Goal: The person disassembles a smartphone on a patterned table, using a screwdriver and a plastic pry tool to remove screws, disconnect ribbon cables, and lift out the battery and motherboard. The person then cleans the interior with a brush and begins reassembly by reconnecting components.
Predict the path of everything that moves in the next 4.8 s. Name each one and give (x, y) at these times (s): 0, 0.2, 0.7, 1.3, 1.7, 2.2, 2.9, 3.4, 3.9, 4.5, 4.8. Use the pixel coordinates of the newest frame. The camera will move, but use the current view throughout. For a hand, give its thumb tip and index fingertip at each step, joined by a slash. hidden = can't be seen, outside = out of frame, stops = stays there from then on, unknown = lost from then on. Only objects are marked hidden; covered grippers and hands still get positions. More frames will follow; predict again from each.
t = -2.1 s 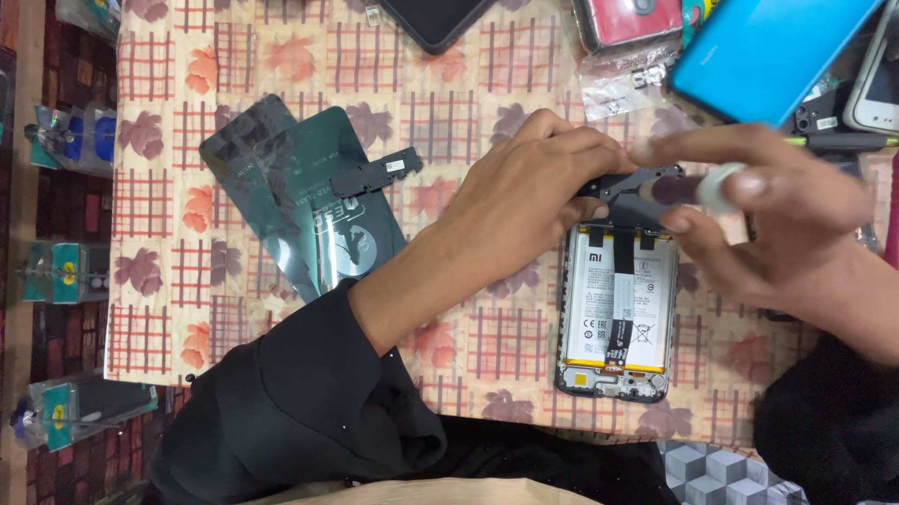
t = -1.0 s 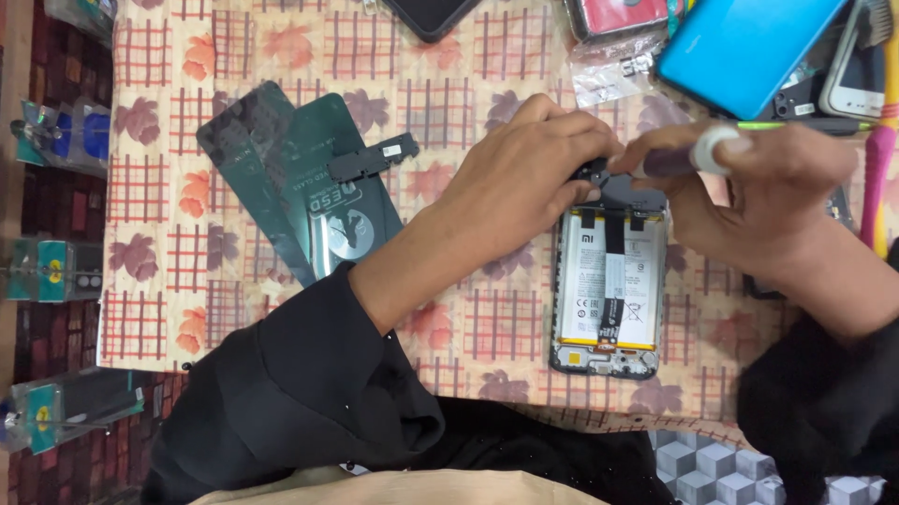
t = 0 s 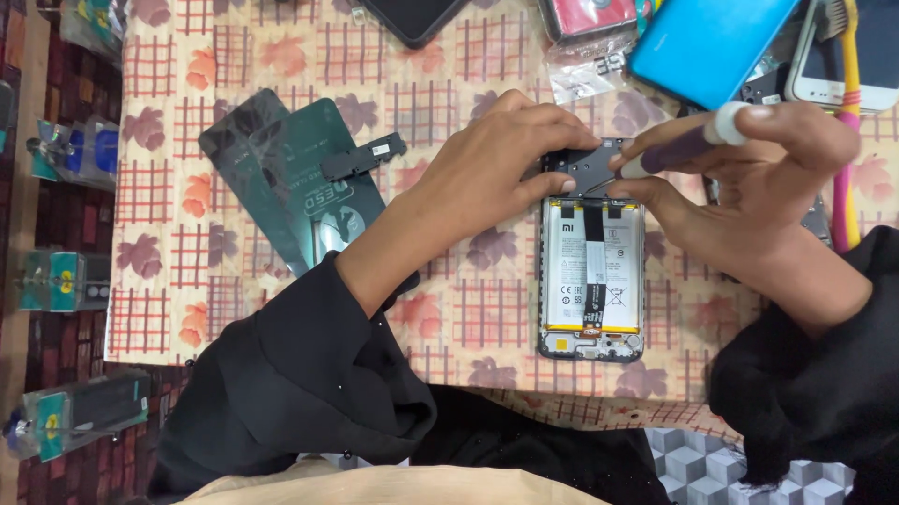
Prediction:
purple and white screwdriver: (674, 151) (668, 156) (651, 164) (641, 156) (654, 157) (656, 160) (653, 170) (665, 140) (758, 99) (695, 143) (680, 149)
small black speaker module with white label: (364, 156) (364, 156) (364, 156) (364, 156) (376, 141) (413, 136) (429, 128) (436, 131) (418, 133) stops
left hand: (572, 193)/(592, 143) (571, 190)/(591, 143) (572, 189)/(591, 140) (390, 147)/(383, 99) (369, 154)/(365, 120) (401, 151)/(391, 119) (419, 135)/(410, 108) (429, 138)/(421, 105) (569, 198)/(577, 124) (570, 197)/(586, 129) (574, 198)/(588, 125)
right hand: (624, 180)/(719, 121) (619, 186)/(705, 127) (617, 192)/(688, 143) (609, 215)/(684, 145) (638, 178)/(698, 131) (608, 198)/(713, 140) (602, 202)/(704, 135) (641, 175)/(703, 126) (685, 143)/(709, 111) (647, 181)/(657, 129) (643, 176)/(732, 102)

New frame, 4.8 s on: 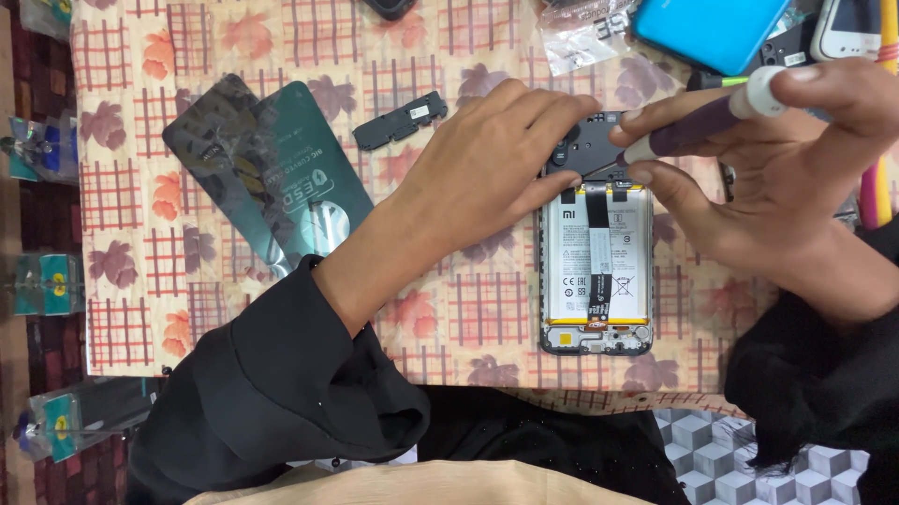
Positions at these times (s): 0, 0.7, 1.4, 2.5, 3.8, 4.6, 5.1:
purple and white screwdriver: hidden (658, 172) hidden hidden hidden outside (689, 29)
green and black screwdriver: (733, 81) (733, 81) (733, 81) (733, 81) (733, 81) (733, 81) (768, 46)
left hand: (573, 183)/(587, 102) (569, 182)/(591, 95) (565, 185)/(591, 98) (563, 159)/(596, 94) (571, 189)/(571, 131) stops
right hand: (648, 158)/(754, 74) (642, 186)/(739, 112) (653, 158)/(730, 102) (643, 127)/(738, 47) (649, 101)/(699, 17) (776, 14)/(783, 13) (754, 65)/(733, 5)

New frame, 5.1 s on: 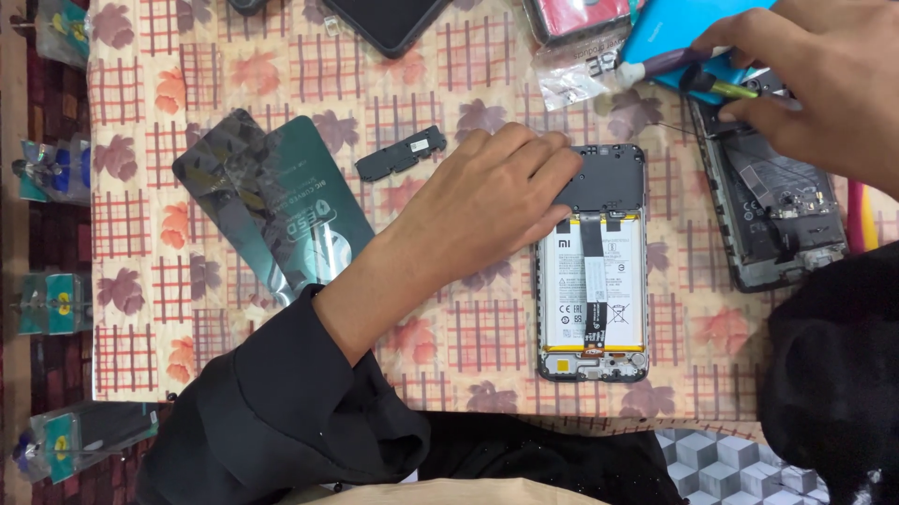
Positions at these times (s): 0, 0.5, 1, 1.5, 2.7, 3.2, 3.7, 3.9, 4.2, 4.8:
green and black screwdriver: (736, 91) (719, 94) (699, 98) (688, 116) (665, 117) (663, 142) (663, 124) (671, 115) (690, 118) (643, 169)
left hand: (560, 217)/(566, 158) (559, 217)/(565, 158) (566, 216)/(588, 91) (566, 215)/(589, 97) stops
right hand: (734, 97)/(712, 42) (709, 78)/(666, 54) (708, 111)/(765, 46) (690, 124)/(734, 65) (645, 148)/(722, 74) (634, 168)/(709, 95) (630, 174)/(728, 89) (648, 140)/(726, 82) (642, 143)/(684, 69) (632, 184)/(679, 125)

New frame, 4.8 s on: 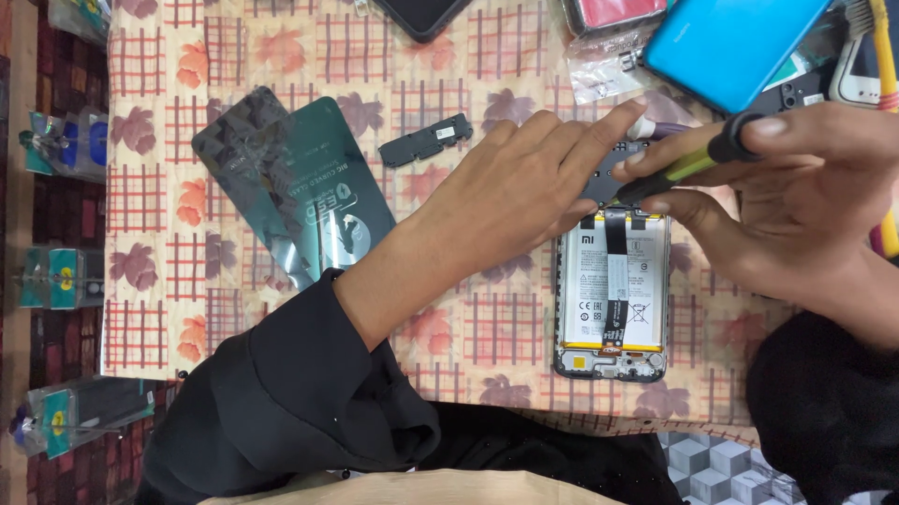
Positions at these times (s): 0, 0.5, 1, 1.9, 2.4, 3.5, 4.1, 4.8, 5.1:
purple and white screwdriver: (674, 132) (674, 132) (674, 132) (674, 132) (674, 132) (657, 121) (593, 93) stops
green and black screwdriver: (685, 167) (682, 172) (691, 177) outside (833, 96) (751, 111) (805, 133) (821, 207) (641, 342)
black motherboard cover with camera lens: (615, 175) (615, 175) (615, 175) (632, 176) (628, 158) (452, 92) stops
small charging circuit board with thin wire: hidden hidden hidden (777, 185) (777, 185) hidden (773, 188) (785, 227) (609, 379)
left hand: (591, 211)/(629, 100) (592, 212)/(630, 101) (588, 212)/(631, 110) (581, 188)/(643, 136) (577, 189)/(624, 103) (595, 203)/(614, 144) (553, 136)/(540, 77) (571, 164)/(569, 122) (562, 161)/(557, 128)
right hand: (669, 183)/(734, 120) (667, 199)/(725, 138) (658, 208)/(752, 146) (804, 170)/(831, 68) (761, 133)/(772, 66) (709, 139)/(730, 81) (768, 168)/(767, 111) (758, 279)/(748, 179) (632, 389)/(603, 334)

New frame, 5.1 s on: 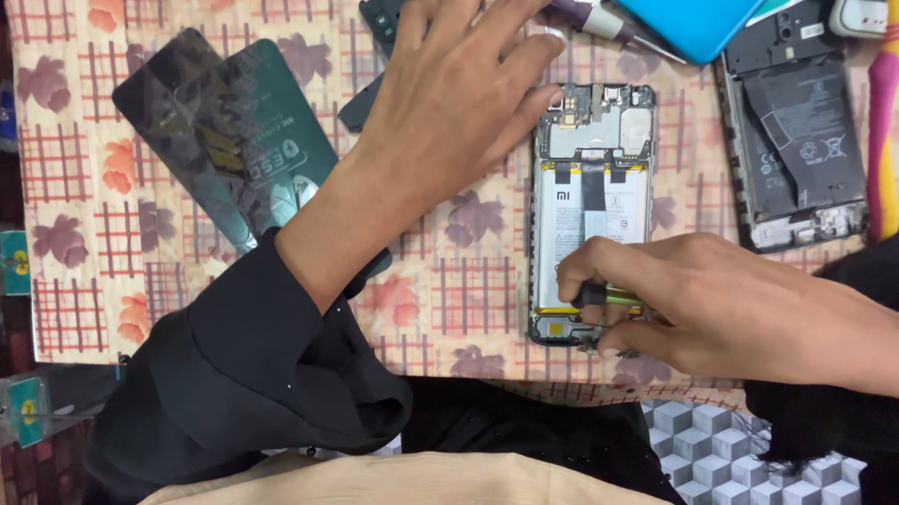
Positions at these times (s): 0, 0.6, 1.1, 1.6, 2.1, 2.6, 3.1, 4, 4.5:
green and black screwdriver: (624, 297) hidden hidden hidden hidden hidden (707, 306) hidden hidden
small charging circuit board with thin wire: (590, 337) (595, 316) (595, 309) (591, 304) (591, 304) (601, 302) (600, 302) stops
left hand: (540, 95)/(534, 54) (560, 99)/(562, 60) (564, 343)/(643, 218) (577, 346)/(640, 226) (576, 344)/(642, 227) (581, 328)/(640, 219) (582, 325)/(636, 217) (585, 294)/(649, 196) (528, 304)/(513, 296)
right hand: (613, 346)/(585, 289) (637, 370)/(621, 324) (640, 341)/(643, 308) (662, 342)/(641, 312) (642, 334)/(644, 301) (650, 348)/(632, 322) (663, 350)/(646, 329) (646, 344)/(652, 315) (658, 337)/(655, 312)

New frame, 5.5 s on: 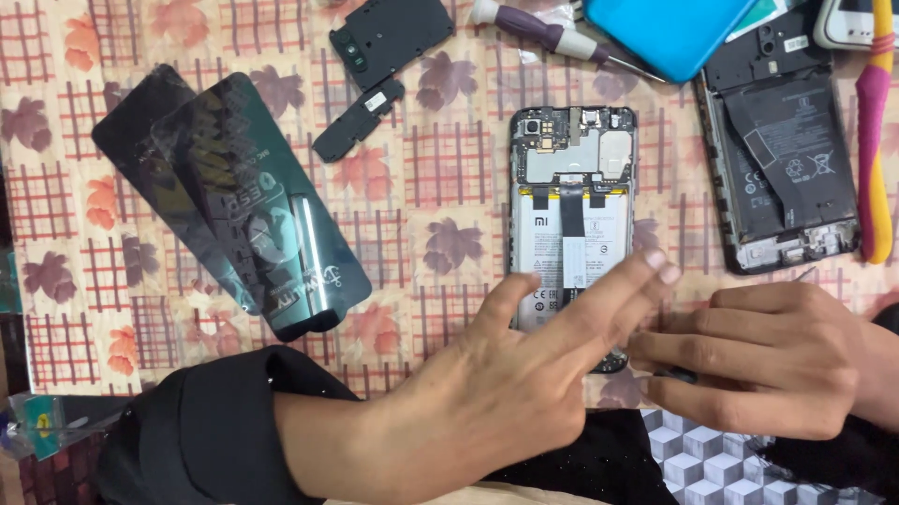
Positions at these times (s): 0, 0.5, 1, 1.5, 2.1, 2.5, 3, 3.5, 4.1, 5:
green and black screwdriver: hidden hidden hidden hidden hidden hidden hidden (745, 327) (736, 332) (721, 341)
small charging circuit board with thin wire: (611, 361) (588, 351) (611, 361) (606, 358) (601, 356) (594, 352) (592, 351) (593, 352) (578, 360) (590, 358)
left hand: (552, 374)/(520, 372) (598, 417)/(620, 361) (628, 369)/(647, 294) (638, 344)/(644, 287) (613, 328)/(613, 307) (614, 327)/(621, 297) (592, 309)/(569, 308) (565, 372)/(561, 328) (593, 347)/(571, 322) (580, 358)/(583, 325)
right hand: (666, 396)/(655, 375) (689, 387)/(709, 366) (653, 409)/(654, 387) (638, 399)/(623, 378) (644, 396)/(623, 381) (635, 395)/(623, 375) (640, 392)/(626, 378) (638, 387)/(627, 371) (643, 398)/(633, 377) (640, 398)/(634, 384)

